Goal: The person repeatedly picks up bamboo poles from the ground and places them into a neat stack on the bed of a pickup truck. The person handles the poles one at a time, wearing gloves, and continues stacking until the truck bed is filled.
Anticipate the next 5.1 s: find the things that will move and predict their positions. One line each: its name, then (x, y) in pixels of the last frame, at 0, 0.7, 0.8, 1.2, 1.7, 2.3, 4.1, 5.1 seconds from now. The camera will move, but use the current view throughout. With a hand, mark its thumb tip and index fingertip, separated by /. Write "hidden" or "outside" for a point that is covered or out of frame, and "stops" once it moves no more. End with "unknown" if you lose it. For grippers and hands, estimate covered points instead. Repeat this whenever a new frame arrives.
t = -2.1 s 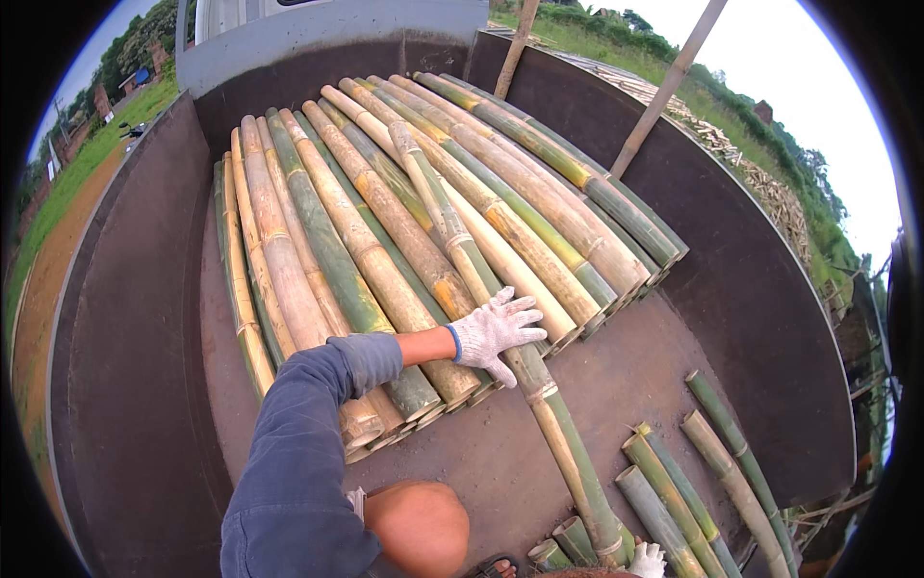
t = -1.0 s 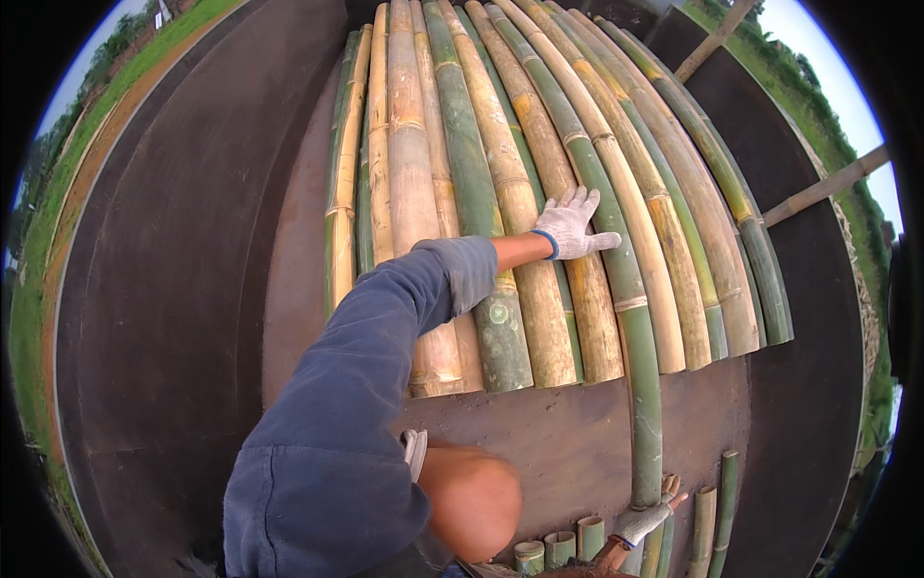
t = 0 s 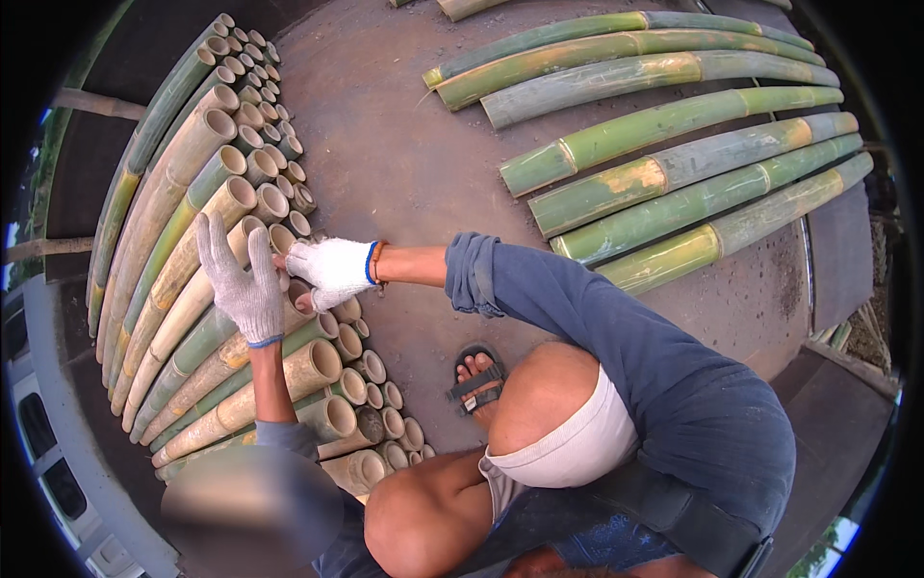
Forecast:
bright yellow-green bamboo pole: (671, 121) (683, 124) (657, 136) (355, 302) (281, 330) (239, 380) (222, 395) (222, 395)
thick grey bamboo pole with yellow band: (657, 72) (657, 72) (657, 72) (657, 72) (657, 72) (657, 72) (506, 193) (280, 259)
left hand: (259, 237)/(217, 219) (517, 214)/(493, 166) (455, 265)/(432, 209) (268, 408)/(221, 391) (306, 342)/(246, 318) (257, 386)/(216, 382) (363, 338)/(334, 282) (281, 307)/(232, 290)
right hand: (302, 311)/(283, 257) (741, 141)/(741, 93) (749, 129)/(744, 83) (615, 178)/(587, 120) (558, 224)/(519, 151) (373, 216)/(323, 183) (730, 109)/(719, 69) (625, 168)/(578, 104)

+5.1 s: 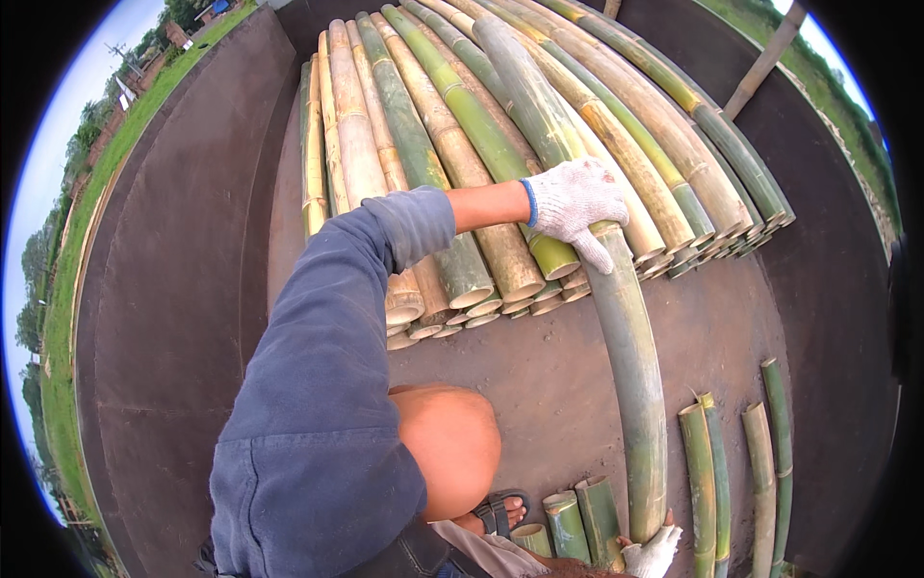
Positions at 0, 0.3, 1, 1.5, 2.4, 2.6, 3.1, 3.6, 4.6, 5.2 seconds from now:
thick grey bamboo pole with yellow band: (603, 253) (603, 250) (612, 273) (586, 220) (523, 140) (537, 149) (521, 121) stops
weathered olive-green bamboo pole: (531, 542) (531, 542) (531, 542) (531, 542) (531, 542) (531, 542) (531, 542) outside (546, 351) (529, 308)
left hand: (598, 272)/(616, 220) (572, 250)/(605, 197) (546, 107)/(533, 102) (513, 107)/(505, 85) (487, 109)/(482, 79) (576, 212)/(609, 166) (593, 216)/(625, 199) (517, 546)/(567, 565) (486, 272)/(547, 241) (507, 331)/(560, 329)
right hand: (618, 546)/(671, 511) (647, 550)/(669, 540) (733, 491)/(762, 488) (725, 460)/(725, 434) (622, 270)/(643, 267) (567, 335)/(590, 326) outside outside (604, 569)/(601, 531) outside

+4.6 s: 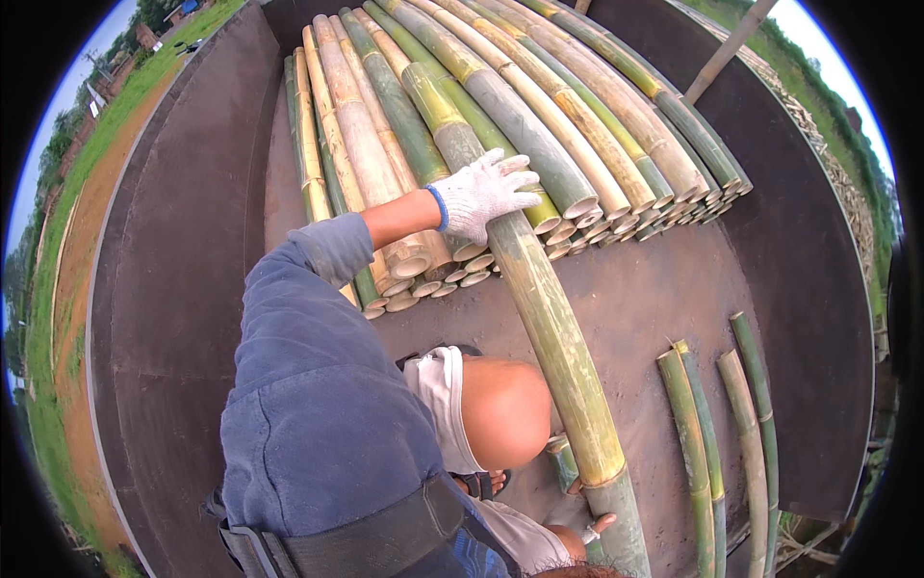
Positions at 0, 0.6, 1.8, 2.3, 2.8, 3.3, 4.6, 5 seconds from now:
weathered olive-green bamboo pole: (537, 296) (519, 262) (444, 113) stops
green bamboo pole with white scratches: (566, 465) (566, 465) (566, 465) (611, 576) (658, 529) (563, 296) (463, 162) (494, 208)
left hand: (483, 231)/(534, 203) (503, 280)/(549, 275) (525, 224)/(532, 191) (551, 350)/(586, 329) (565, 377)/(614, 387) (487, 158)/(528, 145) (415, 126)/(412, 98) (524, 214)/(521, 181)
right hand: (611, 503)/(601, 470) (633, 577)/(630, 566) (566, 453)/(592, 450) outside outside/(608, 570) (660, 545)/(652, 521) (665, 498)/(649, 439) (534, 362)/(537, 339)

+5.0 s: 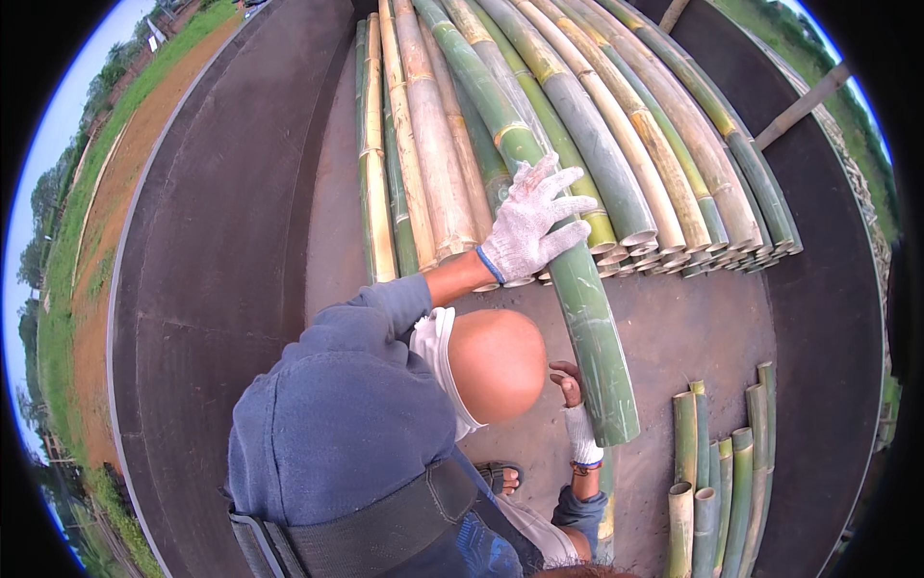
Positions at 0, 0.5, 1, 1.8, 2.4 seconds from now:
green bamboo pole with white scratches: (556, 224) (487, 226) (480, 182) (467, 104) (462, 81)
left hand: (584, 235)/(587, 200) (516, 216)/(508, 188) (464, 211)/(421, 193) (465, 203)/(420, 191) (425, 225)/(410, 225)
right hand: (560, 381)/(567, 357) (561, 446)/(544, 430) (532, 389)/(508, 387) (472, 239)/(460, 255) (546, 357)/(531, 372)

